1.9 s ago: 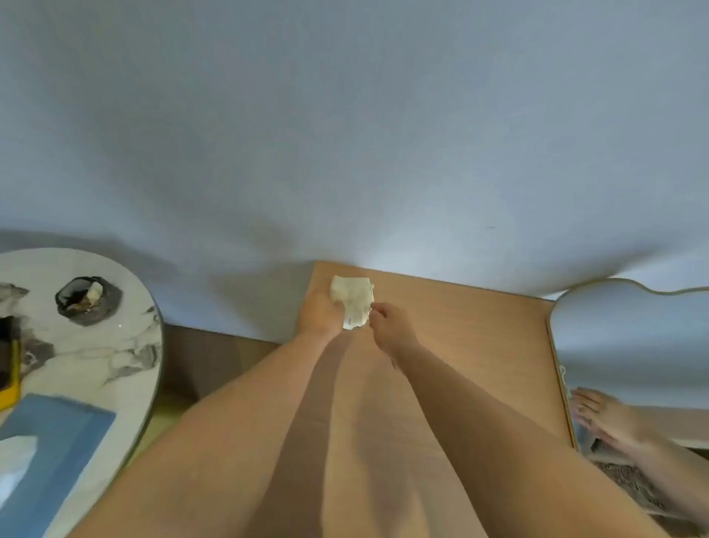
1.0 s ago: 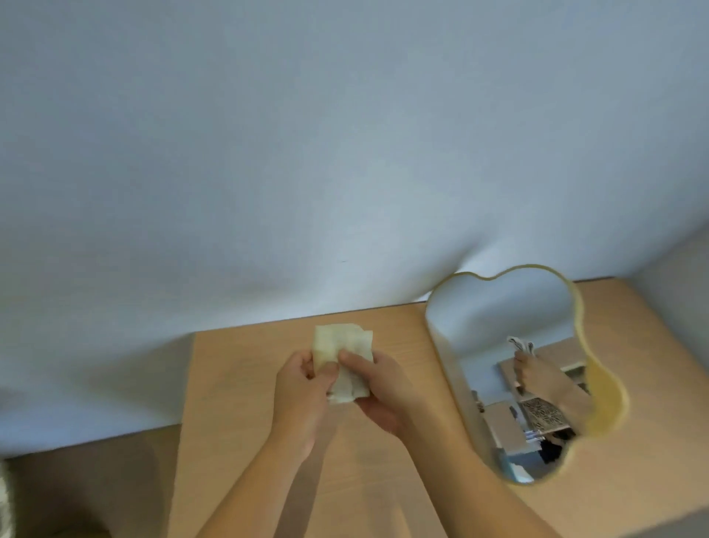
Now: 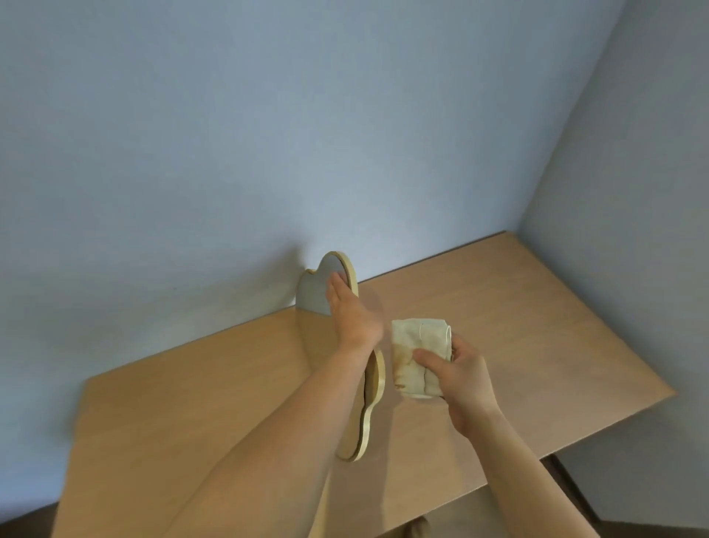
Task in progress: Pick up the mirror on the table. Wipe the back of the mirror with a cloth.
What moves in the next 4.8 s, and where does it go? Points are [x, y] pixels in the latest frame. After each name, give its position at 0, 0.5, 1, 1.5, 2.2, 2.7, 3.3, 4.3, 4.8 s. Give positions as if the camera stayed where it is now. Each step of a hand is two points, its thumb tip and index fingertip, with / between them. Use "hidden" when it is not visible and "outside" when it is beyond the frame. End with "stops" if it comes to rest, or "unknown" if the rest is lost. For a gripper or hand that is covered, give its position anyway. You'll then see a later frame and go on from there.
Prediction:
folded cream cloth: [421, 356] [315, 407] [208, 448] [344, 440] [327, 413] [238, 415] [198, 372] [171, 342] [298, 324]
cloud-shaped mirror with wooden back: [339, 355] [280, 369] [250, 391] [248, 393] [250, 392] [251, 389] [227, 393] [245, 401] [254, 401]
left hand: [364, 318]/[329, 274] [261, 352]/[236, 294] [204, 392]/[183, 354] [201, 403]/[183, 366] [193, 389]/[183, 365] [158, 381]/[193, 367] [130, 380]/[167, 366] [177, 380]/[183, 365] [199, 405]/[188, 367]
right hand: [417, 357]/[416, 340] [304, 398]/[312, 382] [196, 436]/[217, 427] [337, 437]/[357, 423] [323, 404]/[338, 407] [229, 409]/[245, 402] [182, 373]/[208, 359] [150, 341]/[178, 332] [296, 313]/[308, 318]

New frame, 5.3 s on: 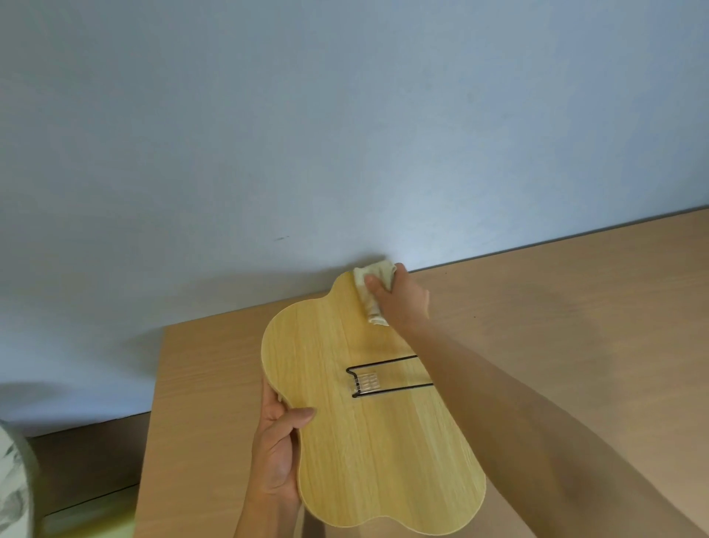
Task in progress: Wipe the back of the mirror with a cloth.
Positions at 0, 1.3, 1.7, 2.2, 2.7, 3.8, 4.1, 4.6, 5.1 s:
folded cream cloth: [374, 291] [356, 316] [421, 323] [327, 320] [425, 287] [361, 486] [460, 456] [370, 445] [454, 381]
right hand: [370, 273]/[388, 286] [346, 302]/[362, 305] [418, 306]/[434, 317] [319, 307]/[341, 312] [417, 277]/[434, 282] [351, 471]/[368, 464] [457, 439]/[474, 445] [364, 426]/[379, 426] [452, 365]/[466, 360]

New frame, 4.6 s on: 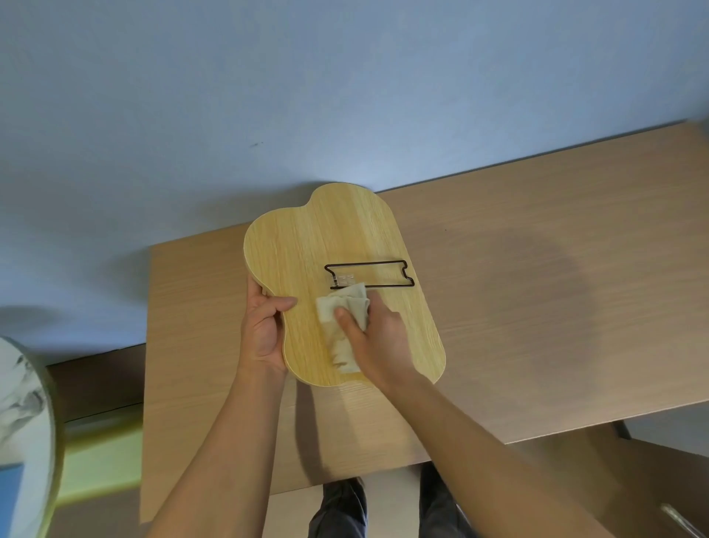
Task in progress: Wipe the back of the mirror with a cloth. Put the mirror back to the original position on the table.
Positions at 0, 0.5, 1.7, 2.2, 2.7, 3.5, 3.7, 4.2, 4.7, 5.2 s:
folded cream cloth: [342, 325] [419, 277] [371, 263] [394, 249] [404, 271] [427, 255] [429, 246] [472, 232] [552, 275] [552, 251]
cloud-shaped mirror with wooden back: [342, 287] [345, 290] [343, 291] [346, 290] [348, 290] [378, 275] [393, 271] [452, 260] [477, 255] [479, 258]
left hand: [299, 305]/[280, 257] [302, 302]/[281, 256] [304, 299]/[281, 250] [304, 299]/[283, 250] [307, 296]/[282, 246] [367, 266]/[331, 185] [396, 257]/[355, 164] [487, 220]/[448, 118] [537, 200]/[517, 113] [554, 207]/[520, 118]
right hand: [336, 308]/[351, 312] [417, 262]/[431, 260] [369, 246]/[380, 257] [389, 233]/[402, 231] [405, 252]/[416, 264] [411, 272]/[402, 235] [409, 275]/[399, 234] [457, 255]/[448, 222] [504, 235]/[520, 229] [530, 229]/[521, 202]

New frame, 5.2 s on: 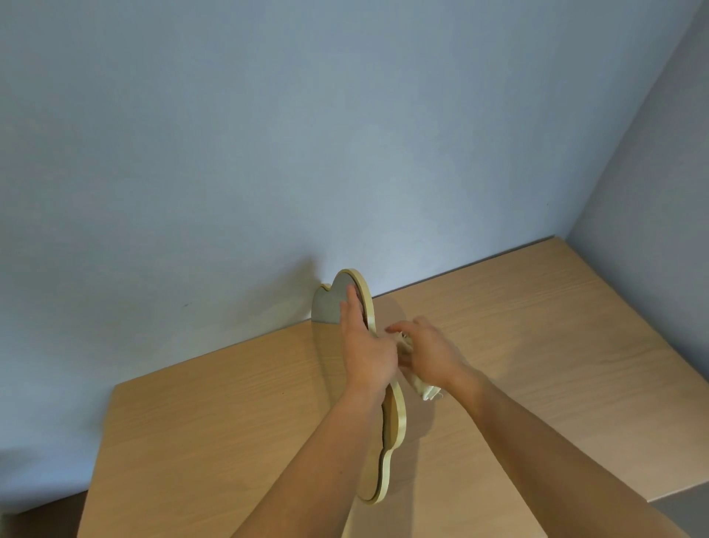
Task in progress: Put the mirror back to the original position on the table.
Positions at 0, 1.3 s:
folded cream cloth: [414, 372] [110, 413]
cloud-shaped mirror with wooden back: [357, 383] [279, 384]
left hand: [389, 342]/[350, 280] [104, 411]/[104, 420]
right hand: [392, 355]/[386, 332] [104, 403]/[114, 393]

